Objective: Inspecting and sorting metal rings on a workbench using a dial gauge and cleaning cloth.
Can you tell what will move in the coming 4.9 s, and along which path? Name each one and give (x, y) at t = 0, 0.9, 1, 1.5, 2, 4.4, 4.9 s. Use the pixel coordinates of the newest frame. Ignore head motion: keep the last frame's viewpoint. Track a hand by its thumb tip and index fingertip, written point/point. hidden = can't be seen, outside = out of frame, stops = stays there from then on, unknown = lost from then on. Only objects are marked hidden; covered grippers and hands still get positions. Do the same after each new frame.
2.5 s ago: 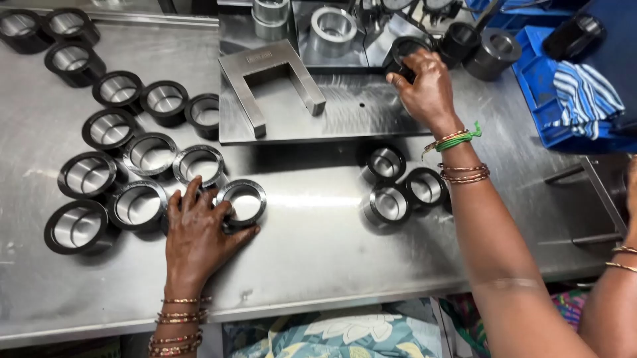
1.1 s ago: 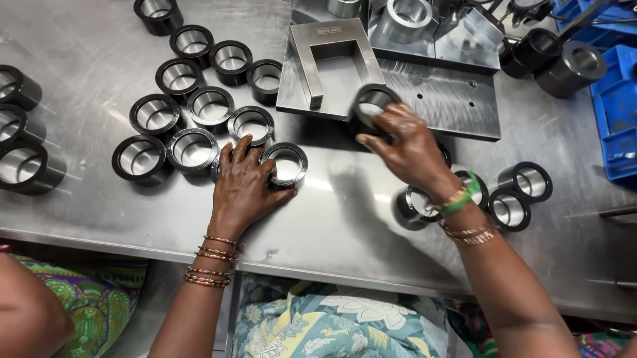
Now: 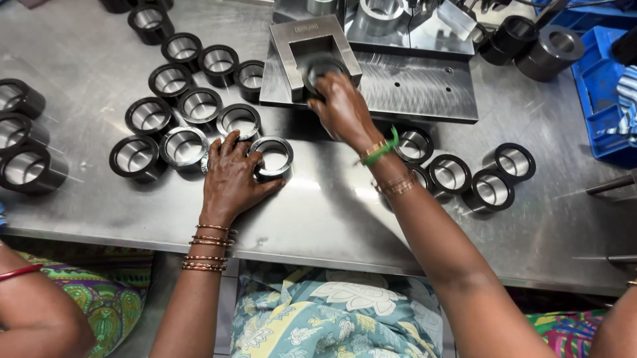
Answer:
black metal ring with shiny bore: (324, 76) (324, 172) (324, 173) (327, 171) (329, 171) hidden (276, 173)
right hand: (309, 105)/(316, 87) (316, 202)/(317, 182) (318, 204)/(320, 184) (320, 199)/(322, 182) (325, 201)/(325, 181) unknown

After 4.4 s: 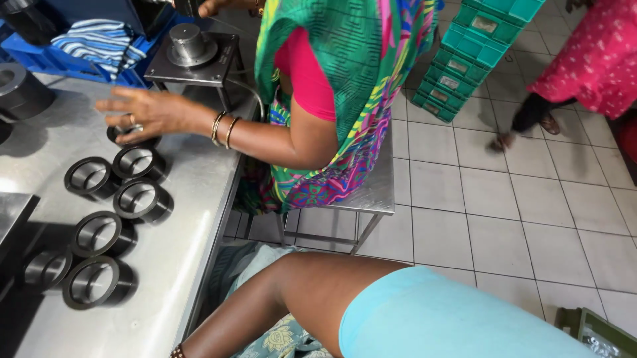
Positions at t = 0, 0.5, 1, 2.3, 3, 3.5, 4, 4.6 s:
black metal ring with shiny bore: (97, 282) (97, 282) (89, 262) outside outside outside outside outside

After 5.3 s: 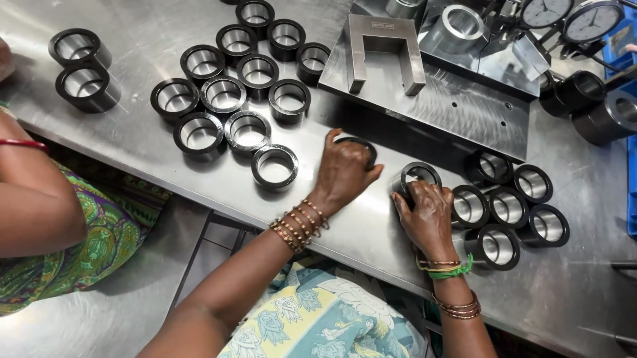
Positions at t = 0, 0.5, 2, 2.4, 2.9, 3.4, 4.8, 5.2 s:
black metal ring with shiny bore: (353, 154) (290, 134) stops
black metal ring with shiny bore: (419, 180) (416, 180) (512, 39) (508, 38) (421, 94) (391, 63) (340, 114) (324, 97)
left hand: (381, 166)/(363, 170) (303, 162)/(293, 151) (295, 153)/(287, 133) (296, 155)/(288, 134) (295, 156)/(289, 132) (293, 161)/(288, 140) (292, 167)/(285, 145) (294, 164)/(285, 145)
right hand: (393, 197)/(408, 187) (392, 197)/(403, 189) (487, 43)/(501, 33) (479, 46)/(497, 36) (400, 121)/(412, 109) (369, 92)/(380, 78) (329, 133)/(337, 122) (362, 152)/(367, 123)

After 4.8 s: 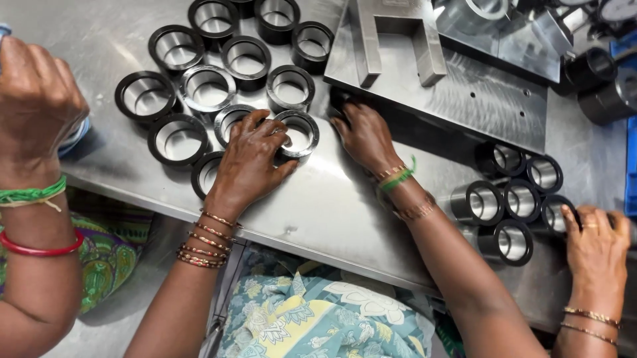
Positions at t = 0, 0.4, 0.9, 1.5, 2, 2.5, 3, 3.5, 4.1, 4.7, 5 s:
black metal ring with shiny bore: (345, 102) (325, 86) stops
black metal ring with shiny bore: (479, 203) (479, 203) (484, 186) (473, 182) (538, 62) (534, 34) (531, 25) (419, 88) (391, 54) (378, 48) (378, 44)
black metal ring with shiny bore: (521, 200) (521, 200) (521, 200) (521, 200) (521, 200) (521, 200) (521, 200) (521, 200) (521, 200) (521, 200) (510, 186)
left hand: (294, 167)/(286, 143) (296, 163)/(285, 142) (298, 159)/(288, 144) (299, 159)/(284, 140) (302, 163)/(289, 132) (302, 158)/(290, 130) (298, 155)/(285, 128) (290, 162)/(277, 140) (288, 165)/(277, 137) (299, 146)/(281, 129) (382, 105)/(369, 60)
right hand: (334, 125)/(343, 112) (372, 146)/(377, 114) (450, 197)/(473, 186) (469, 198)/(470, 189) (516, 73)/(540, 65) (511, 38)/(528, 29) (503, 33)/(524, 21) (401, 122)/(416, 106) (367, 84)/(379, 64) (454, 179)/(482, 149) (483, 190)/(497, 181)

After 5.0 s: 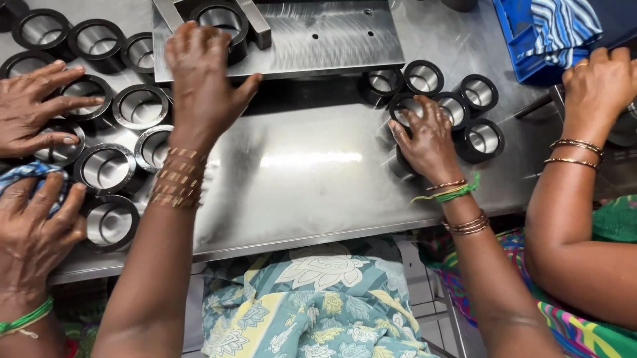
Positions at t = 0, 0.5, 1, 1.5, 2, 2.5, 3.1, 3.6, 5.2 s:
black metal ring with shiny bore: (159, 149) (159, 149) (159, 149) (158, 153) (119, 148) (116, 143) stops
black metal ring with shiny bore: (201, 87) (201, 87) (201, 87) (201, 87) (168, 71) (128, 70) stops
black metal ring with shiny bore: (219, 27) (258, 87) (231, 150) (217, 131) (182, 114) (158, 82) (153, 91) (150, 94) (163, 142)
black metal ring with shiny bore: (408, 111) (394, 113) (354, 141) (347, 136) outside outside outside (283, 55) (275, 43)
black metal ring with shiny bore: (140, 106) (140, 106) (140, 106) (151, 113) (115, 100) (100, 116) stops
left hand: (259, 83)/(223, 45) (285, 110)/(261, 109) (264, 163)/(246, 164) (244, 149)/(215, 142) (211, 140)/(183, 131) (192, 97)/(164, 97) (185, 100)/(155, 100) (182, 107)/(153, 108) (195, 147)/(173, 144)
right hand: (392, 124)/(405, 111) (366, 141)/(383, 122) (341, 170)/(347, 150) (341, 156)/(350, 147) (387, 11)/outside outside outside (280, 91)/(286, 70) (425, 141)/(438, 123)

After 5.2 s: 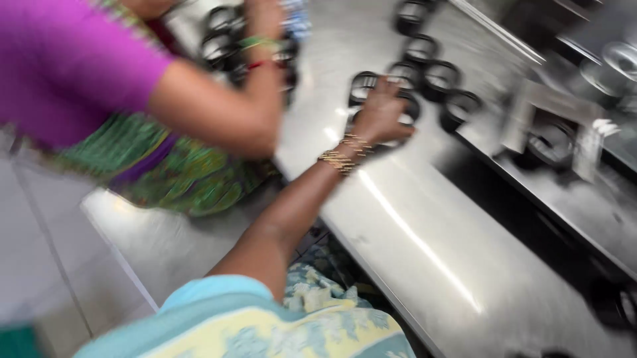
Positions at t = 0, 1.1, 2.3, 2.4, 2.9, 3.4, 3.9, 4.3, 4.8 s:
black metal ring with shiny bore: (400, 109) hidden hidden hidden (389, 55) stops
black metal ring with shiny bore: (549, 141) (513, 112) hidden hidden (366, 99) stops
black metal ring with shiny bore: hidden (474, 301) (478, 299) (479, 301) (490, 312) (492, 306) (541, 243) outside outside
left hand: (409, 133)/(399, 116) (479, 141)/(466, 117) (439, 149)/(445, 121) unknown
right hand: (532, 328)/(560, 331) (465, 296)/(481, 297) (468, 292)/(484, 295) (467, 292)/(481, 295) (468, 291)/(488, 298) (463, 289)/(482, 295) (518, 242)/(541, 247) (610, 191)/outside (633, 163)/outside

